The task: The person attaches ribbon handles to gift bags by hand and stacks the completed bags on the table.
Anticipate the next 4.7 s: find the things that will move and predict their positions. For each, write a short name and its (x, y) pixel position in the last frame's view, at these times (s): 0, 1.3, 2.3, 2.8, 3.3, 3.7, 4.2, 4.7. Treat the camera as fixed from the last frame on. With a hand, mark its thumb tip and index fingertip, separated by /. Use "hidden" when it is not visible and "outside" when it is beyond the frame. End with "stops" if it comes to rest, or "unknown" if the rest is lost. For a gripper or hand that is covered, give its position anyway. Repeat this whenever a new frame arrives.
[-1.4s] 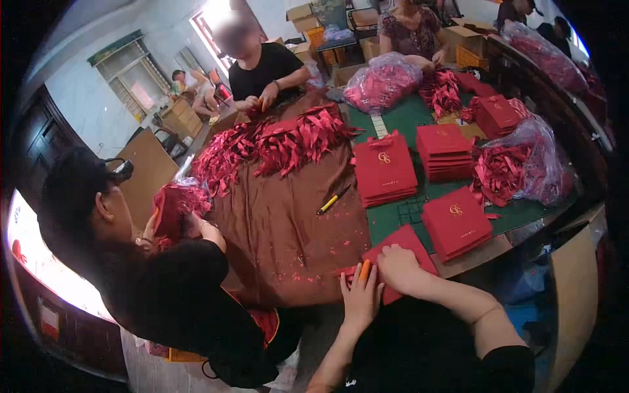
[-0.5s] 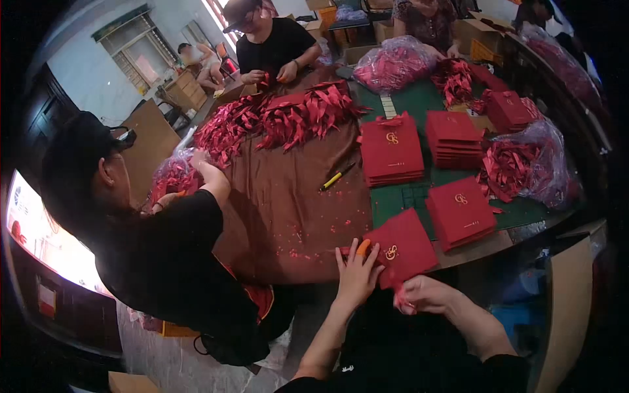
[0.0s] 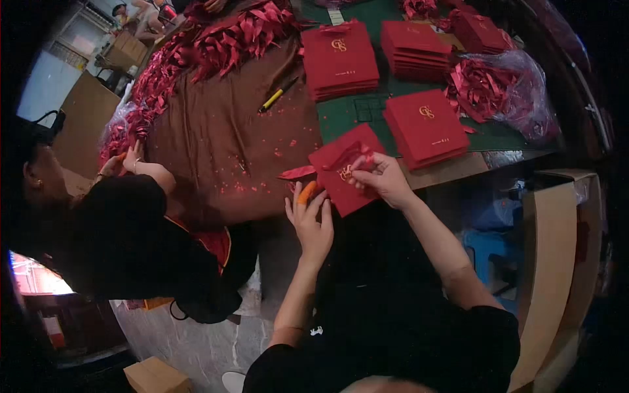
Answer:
red gift bag with gold logo: (351, 167) (354, 167) (355, 167) (353, 172) (336, 52) (338, 55) (352, 67) (342, 45)
red satin ribbon: (344, 159) (348, 171) (334, 178) (308, 195) outside outside stops
left hand: (327, 202)/(325, 192) (335, 206)/(331, 198) (307, 201)/(308, 202) (257, 228)/(258, 218) (352, 204)/(350, 185) (361, 192)/(365, 172) (371, 146)/(372, 117) (323, 62)/(314, 45)
right hand: (354, 173)/(351, 170) (344, 196)/(347, 190) (344, 231)/(332, 177) (352, 209)/(328, 192) (354, 27)/(371, 20) (355, 31)/(374, 23) (393, 94)/(398, 79) (360, 38)/(372, 41)

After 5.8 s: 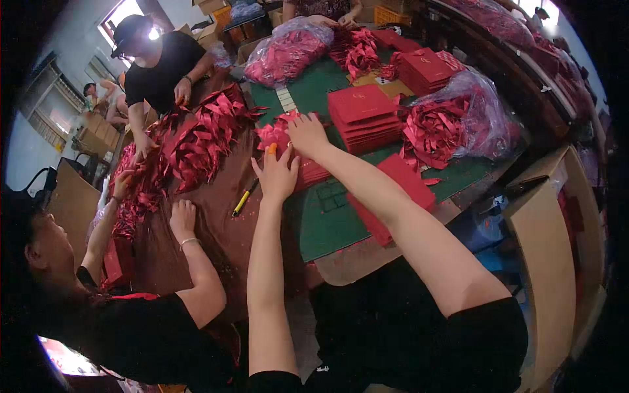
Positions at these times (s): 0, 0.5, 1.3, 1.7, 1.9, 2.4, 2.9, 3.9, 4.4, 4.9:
red gift bag with gold logo: (300, 157) (299, 145) (292, 142) stops
red satin ribbon: (278, 128) (288, 112) stops
red gift bag with gold logo: (398, 189) (398, 189) (367, 260) (327, 258) (329, 259) (333, 274) (325, 272) (324, 265) stops
red satin ribbon: hidden hidden hidden hidden hidden (487, 152) (471, 172) (328, 254) stops
left hand: (296, 160)/(288, 145) (291, 152)/(287, 134) (296, 234)/(292, 214) (329, 264)/(301, 240) (329, 265)/(303, 233) (321, 264)/(296, 257) (295, 271)/(290, 264) (299, 266)/(291, 255) stops
right hand: (287, 133)/(293, 125) (319, 102)/(330, 78) (395, 285)/(380, 276) (433, 193)/(434, 179) (438, 187)/(436, 180) (507, 143)/(501, 148) (497, 162)/(488, 152) (304, 261)/(307, 259) stops

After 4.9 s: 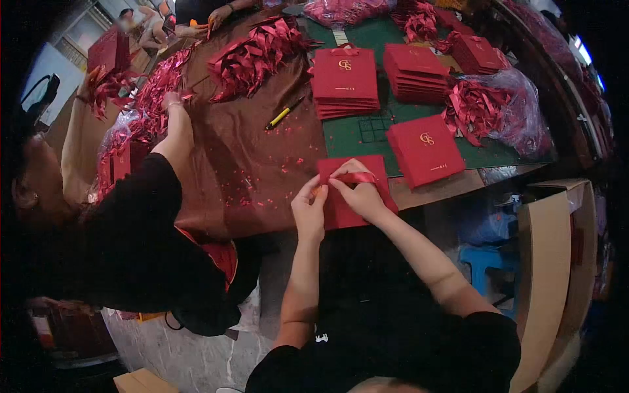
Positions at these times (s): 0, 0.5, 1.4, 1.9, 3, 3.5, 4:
red satin ribbon: (358, 178) (359, 171) (329, 178) (305, 188) (333, 181) stops
left hand: (324, 186)/(320, 173) (317, 186)/(323, 169) (286, 188)/(284, 179) (343, 206)/(331, 182) (316, 212)/(316, 200) stops
right hand: (333, 179)/(336, 177) (333, 180)/(335, 178) (358, 159)/(351, 161) (380, 155)/(363, 158) (346, 203)/(345, 195) (342, 209)/(344, 203) (339, 211)/(343, 203)

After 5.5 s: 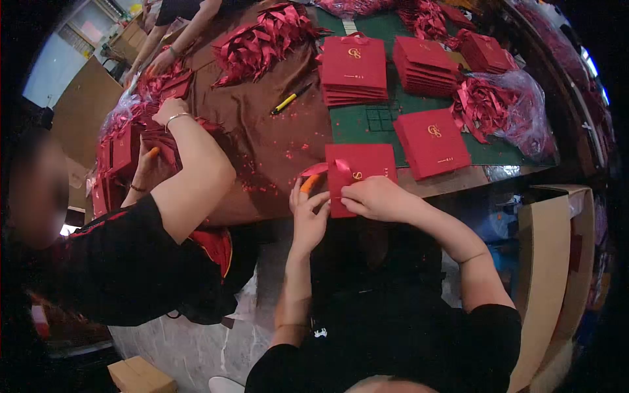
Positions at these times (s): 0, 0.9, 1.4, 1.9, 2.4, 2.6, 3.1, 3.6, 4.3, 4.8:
red gift bag with gold logo: (361, 175) (362, 176) (367, 174) (370, 173) (359, 181) (361, 182) (357, 182) (361, 186) (374, 196) (349, 176)
red satin ribbon: (340, 167) (345, 167) (344, 171) (347, 170) hidden hidden hidden (326, 206) (311, 203) hidden
left hand: (327, 205)/(328, 194) (329, 205)/(330, 193) (336, 207)/(335, 196) (345, 211)/(342, 197) (342, 218)/(348, 208) (341, 219)/(347, 208) (328, 208)/(330, 193) (297, 205)/(292, 189) (289, 194)/(279, 178) (311, 191)/(301, 173)
right hand: (345, 205)/(351, 200) (352, 211)/(345, 199) (350, 208)/(351, 207) (352, 205)/(360, 198) (395, 167)/(391, 162) (387, 168)/(381, 164) (379, 172)/(377, 167) (375, 173)/(376, 165) (399, 206)/(407, 185) (352, 148)/(355, 126)

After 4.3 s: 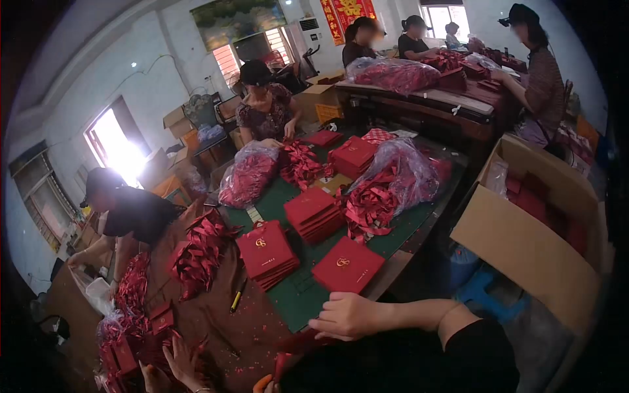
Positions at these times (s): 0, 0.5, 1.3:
red gift bag with gold logo: (307, 339) (298, 332) (298, 325)
left hand: (263, 362)/(251, 355) (275, 354)/(261, 346) (301, 345)/(285, 333)
right hand: (321, 337)/(315, 324) (288, 313)/(281, 299) (388, 202)/(386, 204)

